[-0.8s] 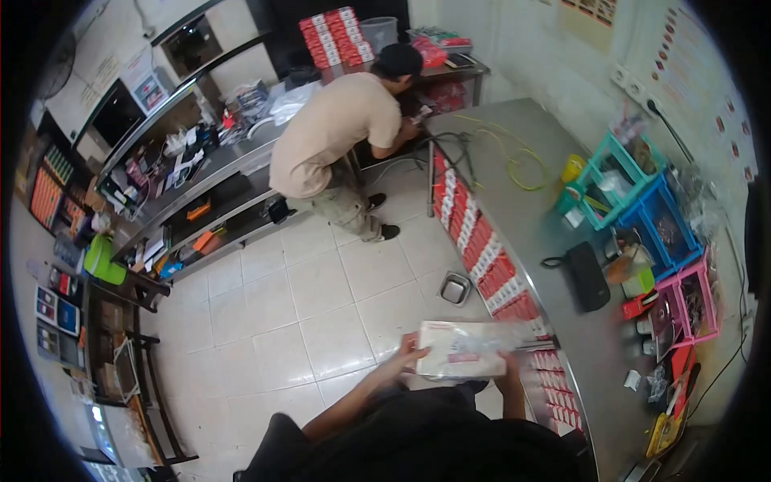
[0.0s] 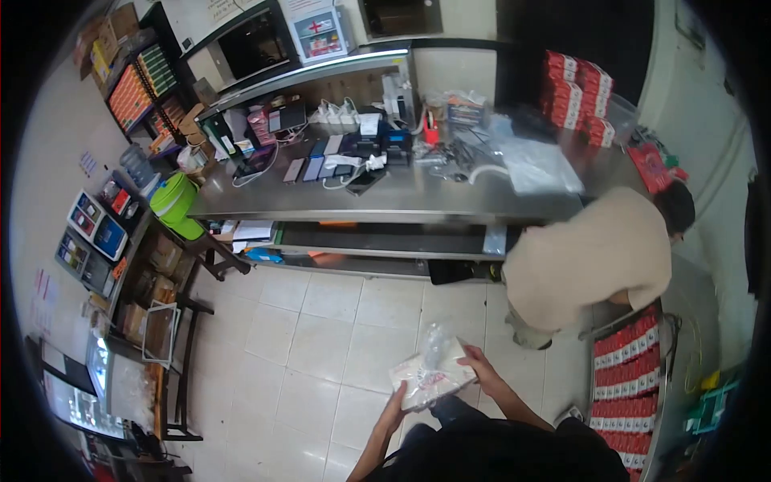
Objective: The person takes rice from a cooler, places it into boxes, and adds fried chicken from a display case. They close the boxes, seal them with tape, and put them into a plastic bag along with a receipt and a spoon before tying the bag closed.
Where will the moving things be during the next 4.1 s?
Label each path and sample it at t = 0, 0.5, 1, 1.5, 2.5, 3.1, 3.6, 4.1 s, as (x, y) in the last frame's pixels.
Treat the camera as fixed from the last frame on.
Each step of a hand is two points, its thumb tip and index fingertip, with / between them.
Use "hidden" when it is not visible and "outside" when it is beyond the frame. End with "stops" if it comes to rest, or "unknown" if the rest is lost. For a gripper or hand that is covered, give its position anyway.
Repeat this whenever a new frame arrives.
food box in clear plastic bag: (432, 374) (402, 207) (426, 198) stops
white printed receipt: (369, 124) (369, 124) (369, 124) (380, 135) (345, 108) (316, 134) (388, 130) (438, 164)
left hand: (403, 381)/(416, 380) (370, 195)/(372, 199) (365, 145)/(365, 142) (357, 147)/(359, 137) (274, 131)/(275, 134) (311, 130)/(321, 132) (379, 119)/(384, 121) (412, 154)/(412, 148)
right hand: (459, 360)/(464, 346) (413, 182)/(416, 184) (406, 102)/(407, 104) (377, 127)/(378, 126) (340, 103)/(346, 103) (307, 124)/(309, 122) (386, 120)/(394, 118) (440, 151)/(442, 153)

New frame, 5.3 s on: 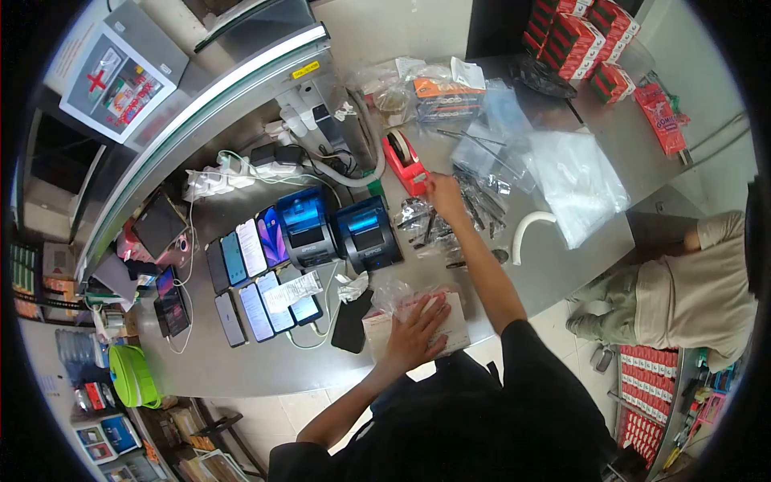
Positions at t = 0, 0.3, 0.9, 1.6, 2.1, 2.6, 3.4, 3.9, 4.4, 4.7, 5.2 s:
narrow printed paper strip: (293, 290) (293, 290) (293, 290) (293, 290) (293, 290) (293, 290) (278, 295) (300, 337) (223, 352) (197, 415) hidden
crumpled white paper: (352, 286) (352, 286) (352, 286) (352, 286) (352, 286) (352, 286) (350, 279) (307, 337) (224, 390) (224, 390) hidden
black smartphone: (351, 322) (351, 322) (351, 322) (351, 322) (351, 322) (351, 322) (351, 322) (351, 322) (350, 329) (356, 325) (255, 392)
left hand: (444, 337)/(447, 307) (445, 335)/(448, 306) (441, 335)/(445, 305) (441, 332)/(441, 301) (439, 331)/(431, 299) (439, 331)/(428, 299) (276, 305)/(274, 298) (284, 353)/(292, 348) (201, 355)/(209, 352) (156, 419)/(150, 407) unknown
right hand: (426, 183)/(429, 182) (467, 255)/(470, 260) (457, 346)/(465, 345) (416, 168)/(414, 168) (440, 203)/(441, 201) (435, 294)/(433, 284) (351, 281)/(339, 274) (314, 373)/(305, 354) (334, 370)/(339, 348) (338, 358)/(356, 342) (257, 425)/(253, 412)

